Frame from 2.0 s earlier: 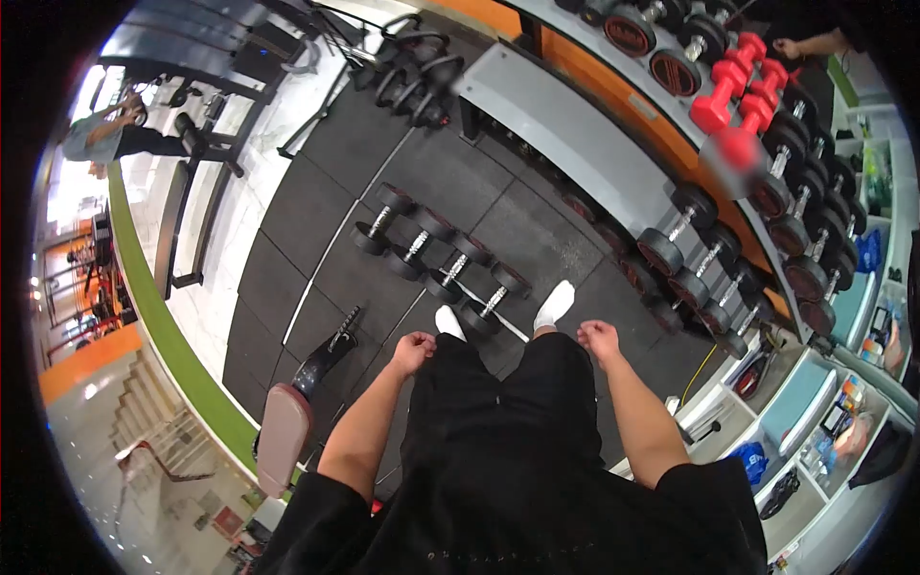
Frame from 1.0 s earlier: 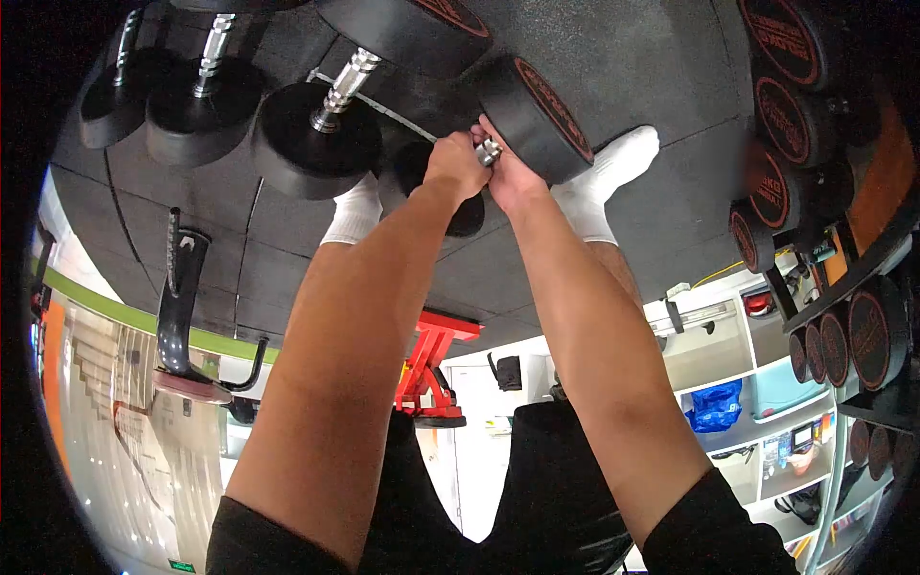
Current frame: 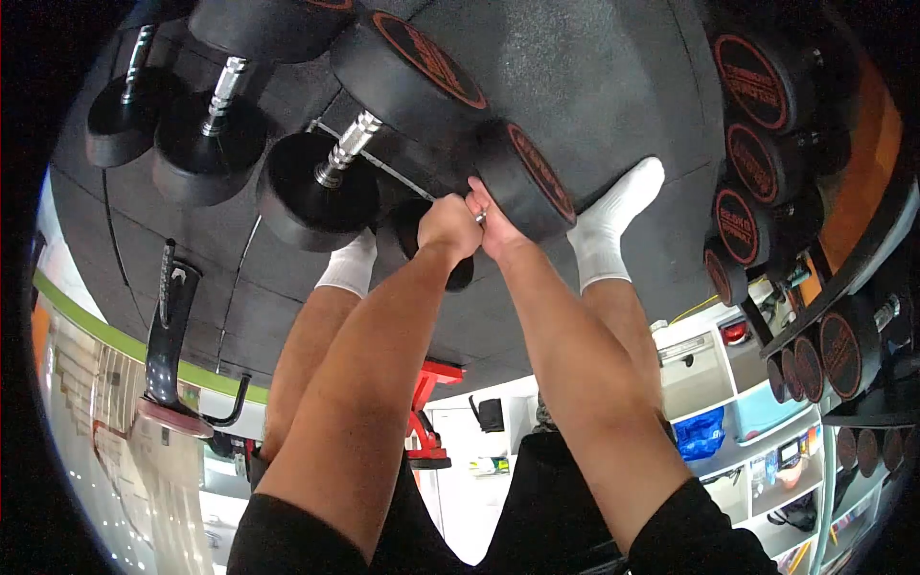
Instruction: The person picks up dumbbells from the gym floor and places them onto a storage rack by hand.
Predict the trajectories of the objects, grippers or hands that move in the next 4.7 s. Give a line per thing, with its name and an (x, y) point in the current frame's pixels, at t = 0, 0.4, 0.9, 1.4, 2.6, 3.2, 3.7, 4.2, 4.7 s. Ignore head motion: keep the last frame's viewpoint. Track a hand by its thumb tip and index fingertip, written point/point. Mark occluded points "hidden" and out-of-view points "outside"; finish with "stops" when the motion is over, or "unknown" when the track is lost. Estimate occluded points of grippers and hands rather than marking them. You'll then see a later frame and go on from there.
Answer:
black round dumbbell with chrome handle: (476, 216) (506, 303) hidden hidden hidden hidden hidden hidden hidden
left hand: (473, 218)/(459, 219) (531, 313)/(496, 322) unknown
right hand: (472, 179)/(479, 201) (489, 274)/(485, 259) unknown

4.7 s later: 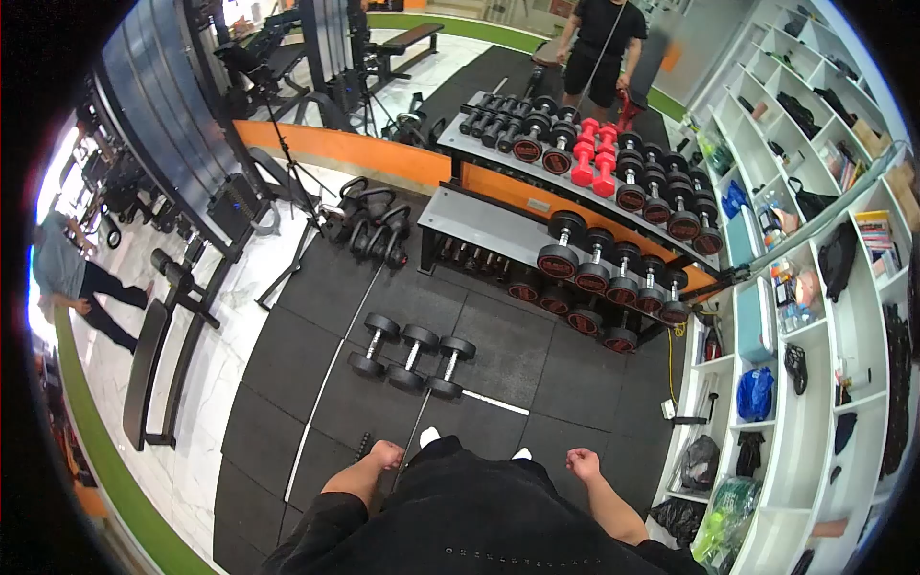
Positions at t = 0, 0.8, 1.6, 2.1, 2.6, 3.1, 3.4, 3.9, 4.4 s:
left hand: (404, 451)/(402, 455) (393, 394)/(394, 395) (367, 374)/(369, 376) (349, 358)/(350, 360) (343, 369)/(345, 370) (335, 375)/(337, 377) (359, 360)/(361, 364) (412, 331)/(414, 332) (428, 351)/(422, 350)
right hand: (572, 455)/(569, 455) (564, 464)/(561, 464) (542, 426)/(540, 428) (515, 455)/(512, 452) (509, 442)/(506, 442) (520, 415)/(518, 414) (536, 395)/(533, 397) (548, 328)/(547, 332) (453, 325)/(455, 328)

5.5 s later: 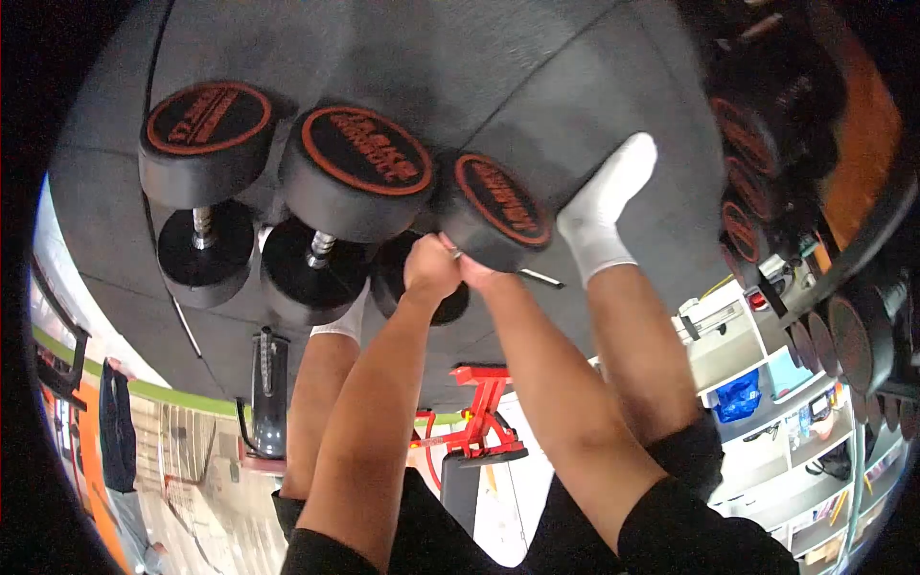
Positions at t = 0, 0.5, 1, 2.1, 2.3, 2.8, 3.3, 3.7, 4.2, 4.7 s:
black round dumbbell with chrome handle: (454, 256) (616, 437) hidden hidden hidden hidden hidden hidden hidden hidden
left hand: (454, 254)/(447, 254) (631, 436)/(609, 428) unknown
right hand: (460, 227)/(451, 216) (655, 419)/(648, 408) unknown

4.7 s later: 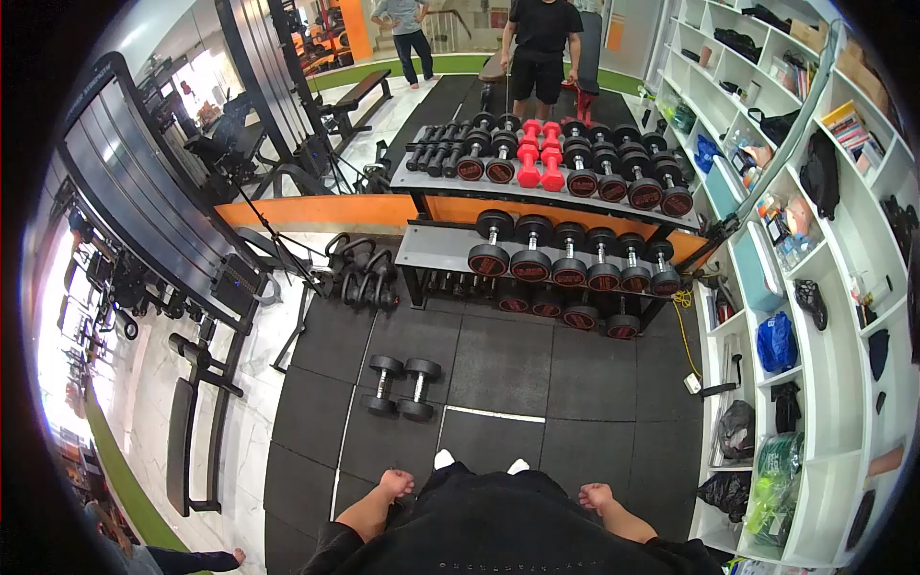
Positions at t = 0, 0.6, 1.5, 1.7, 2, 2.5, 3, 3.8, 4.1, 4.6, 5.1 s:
left hand: (411, 478)/(413, 480) (414, 465)/(416, 467) (387, 490)/(388, 492) (376, 466)/(378, 469) (354, 426)/(356, 429) (343, 452)/(345, 454) (335, 434)/(337, 437) (343, 445)/(346, 448) (347, 433)/(350, 436) (348, 409)/(351, 413) (357, 425)/(361, 428)
right hand: (583, 488)/(581, 490) (577, 481)/(575, 482) (571, 476)/(569, 477) (555, 471)/(553, 472) (527, 471)/(525, 472) (503, 446)/(500, 448) (494, 414)/(492, 417) (489, 359)/(488, 362) (494, 364)/(492, 367) (501, 365)/(499, 369) (503, 359)/(502, 362)

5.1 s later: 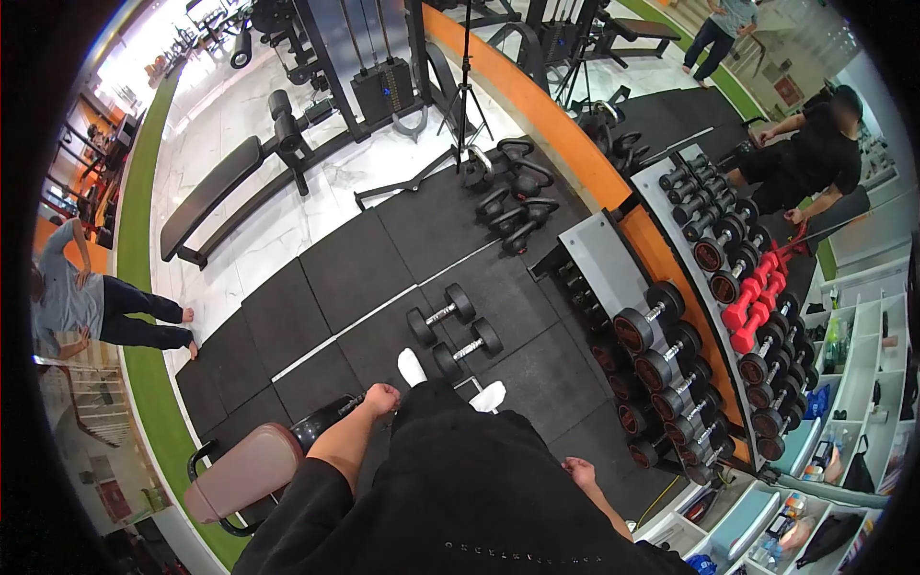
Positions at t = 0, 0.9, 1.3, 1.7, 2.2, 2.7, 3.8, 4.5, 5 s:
black round dumbbell with chrome handle: (467, 349) (467, 349) (467, 349) (467, 349) (468, 352) (471, 349) (626, 282) stops
left hand: (397, 395)/(398, 400) (373, 390)/(374, 393) (403, 356)/(402, 357) (465, 348)/(463, 340) (466, 355)/(464, 356) (471, 348)/(468, 351) (629, 287)/(623, 285) (570, 287)/(564, 287) (437, 405)/(437, 408)
right hand: (569, 461)/(565, 459) (550, 433)/(548, 435) (492, 354)/(491, 356) (469, 346)/(474, 351) (471, 335)/(474, 342) (474, 335)/(476, 341) (630, 264)/(633, 266) (650, 279)/(653, 281) (594, 466)/(593, 470)

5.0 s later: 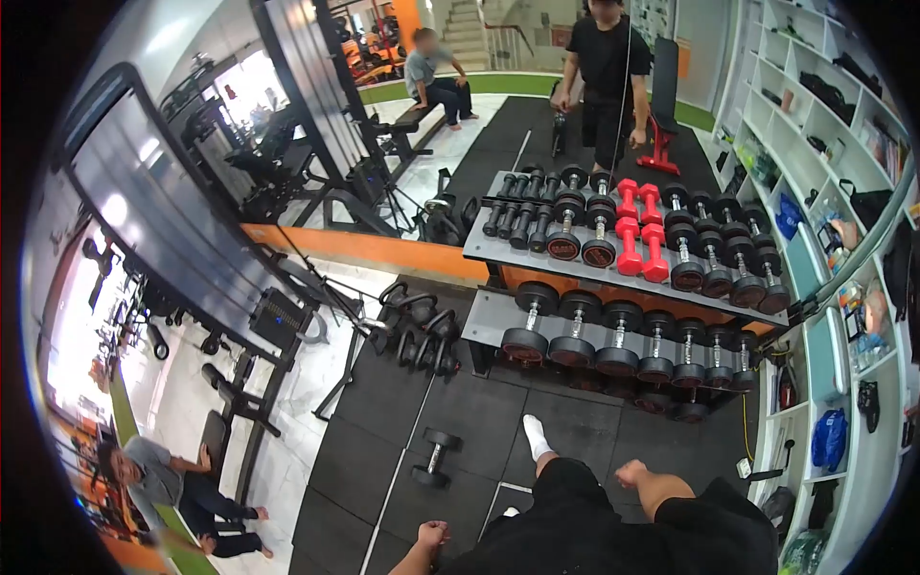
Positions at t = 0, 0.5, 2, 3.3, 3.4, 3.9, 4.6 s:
left hand: (445, 526)/(448, 528) outside outside unknown
right hand: (616, 477)/(620, 480) (641, 522)/(639, 523) (676, 574)/outside outside outside outside (672, 570)/(669, 570)

